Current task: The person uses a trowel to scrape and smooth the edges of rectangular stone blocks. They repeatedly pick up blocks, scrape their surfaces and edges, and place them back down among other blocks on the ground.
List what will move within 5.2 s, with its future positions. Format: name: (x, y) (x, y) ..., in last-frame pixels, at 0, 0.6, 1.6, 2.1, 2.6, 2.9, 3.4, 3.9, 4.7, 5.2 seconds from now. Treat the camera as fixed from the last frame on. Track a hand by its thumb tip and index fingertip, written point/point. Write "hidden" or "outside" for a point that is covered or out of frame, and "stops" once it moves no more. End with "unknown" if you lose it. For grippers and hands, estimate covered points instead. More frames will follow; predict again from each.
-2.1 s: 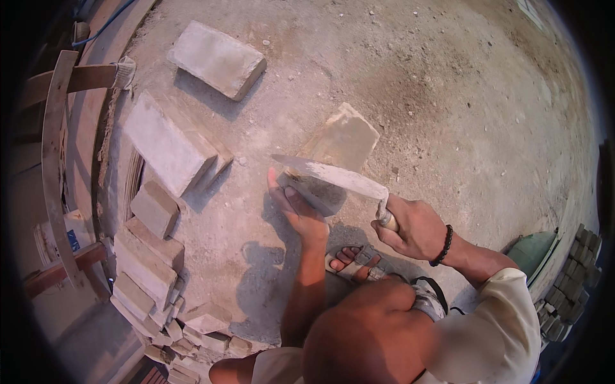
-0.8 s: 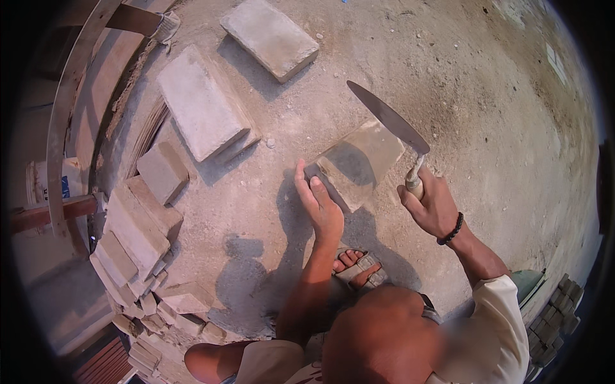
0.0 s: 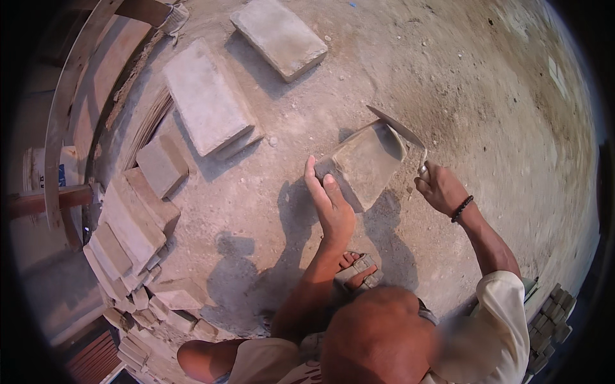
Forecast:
metal trowel with wooden handle: (407, 136) (399, 167) (415, 162) (416, 151) (424, 126) (430, 145) (423, 136) (404, 160) (418, 172) (397, 220)
rectangular stone block with a dark patch: (360, 165) (357, 162) (357, 160) (356, 159) (367, 157) (362, 158) (363, 156) (370, 156) (360, 162) (370, 157)
left hand: (326, 176)/(311, 156) (329, 172)/(314, 154) (329, 172)/(311, 154) (328, 173)/(311, 154) (338, 170)/(319, 151) (332, 171)/(313, 153) (341, 169)/(319, 150) (349, 164)/(327, 145) (334, 166)/(315, 149) (338, 167)/(322, 151)
right hand: (419, 182)/(425, 175) (427, 192)/(433, 186) (452, 187)/(453, 182) (457, 172)/(457, 167) (457, 155)/(460, 154) (447, 188)/(452, 183) (421, 202)/(427, 196) (406, 212)/(413, 209) (403, 236)/(413, 230) (386, 251)/(394, 246)

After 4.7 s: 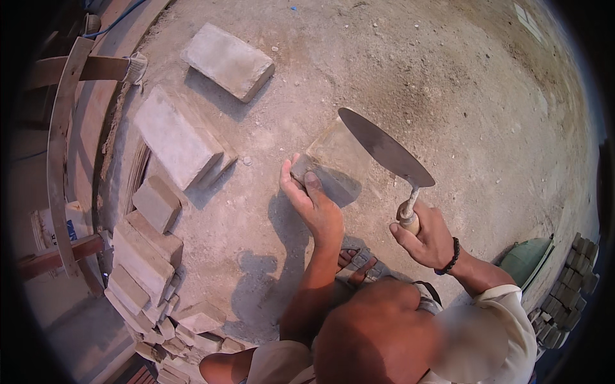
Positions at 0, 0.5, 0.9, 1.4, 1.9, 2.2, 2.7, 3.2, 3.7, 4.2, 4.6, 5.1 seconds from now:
metal trowel with wooden handle: (396, 159) (387, 212) (400, 168) (388, 162) (374, 172) (376, 162) (384, 141) (398, 166) (415, 147) (433, 154) (418, 191) (374, 134)
rectangular stone block with a dark patch: (334, 162) (344, 156) (344, 156) (339, 159) (339, 159) (334, 164) (333, 171) (340, 185) (347, 196) (357, 189) (322, 196) (323, 218)
left hand: (308, 172)/(290, 159) (312, 172)/(296, 160) (314, 174)/(298, 164) (321, 175)/(290, 169) (318, 179)/(287, 173) (318, 183)/(286, 178) (316, 192)/(288, 186) (327, 224)/(294, 198) (328, 230)/(306, 206) (357, 213)/(341, 176) (300, 200)/(308, 186) (294, 221)/(316, 207)
right hand: (392, 228)/(402, 220) (381, 245)/(389, 239) (394, 217)/(399, 209) (382, 209)/(387, 203) (372, 210)/(378, 198) (367, 210)/(373, 201) (391, 180)/(398, 177) (405, 205)/(411, 207) (414, 197)/(418, 197) (430, 207)/(440, 203) (402, 232)/(407, 219) (383, 187)/(388, 175)

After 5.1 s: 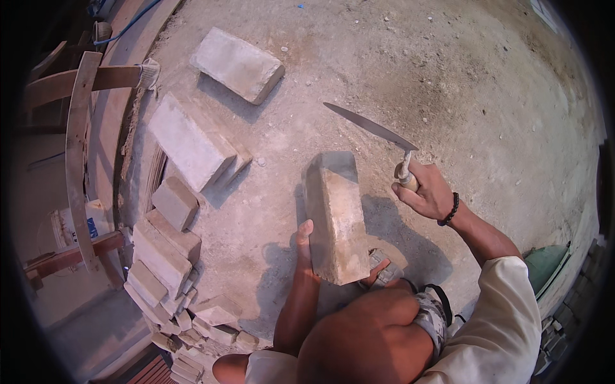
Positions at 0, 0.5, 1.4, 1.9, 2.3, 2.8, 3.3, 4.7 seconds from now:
metal trowel with wooden handle: (386, 134) (409, 130) (398, 154) (424, 124) (444, 140) (422, 118) (407, 130) (363, 126)
rectangular stone block with a dark patch: (336, 218) (325, 219) (345, 223) (353, 203) (347, 178) (355, 156) (349, 144) (338, 163)
left hand: (306, 221)/(330, 206) (306, 242)/(316, 206) (326, 246)/(328, 198) (323, 207)/(340, 193) (324, 183)/(340, 169) (328, 170)/(343, 153) (321, 161)/(339, 142) (352, 196)/(304, 134)
right hand: (395, 189)/(401, 177) (421, 187)/(428, 177) (434, 196)/(437, 186) (427, 179)/(434, 177) (430, 203)/(436, 189) (449, 165)/(452, 152) (438, 174)/(442, 163) (375, 196)/(372, 183)

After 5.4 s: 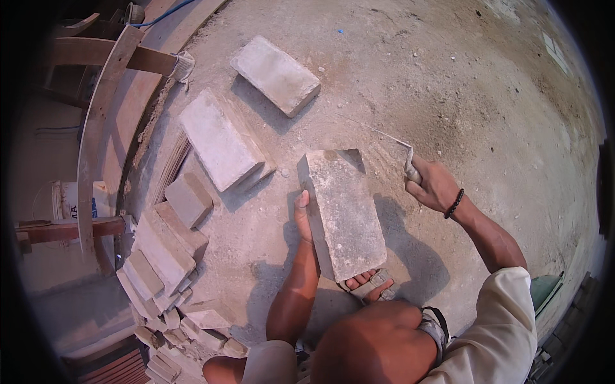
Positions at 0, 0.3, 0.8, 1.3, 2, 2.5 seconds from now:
metal trowel with wooden handle: (395, 141) (400, 145) (411, 144) (415, 175) (387, 187) (337, 189)
rectangular stone block with a dark patch: (342, 213) (345, 217) (352, 220) (266, 58) (269, 65) (269, 65)
left hand: (300, 193)/(330, 177) (303, 197)/(334, 181) (314, 201)/(336, 183) (287, 36)/(224, 35) (245, 232)/(217, 213) (206, 306)/(210, 325)
right hand: (407, 183)/(414, 173) (417, 188)/(421, 180) (423, 188)/(429, 185) (425, 220)/(424, 209) (402, 230)/(404, 225) (361, 227)/(365, 223)

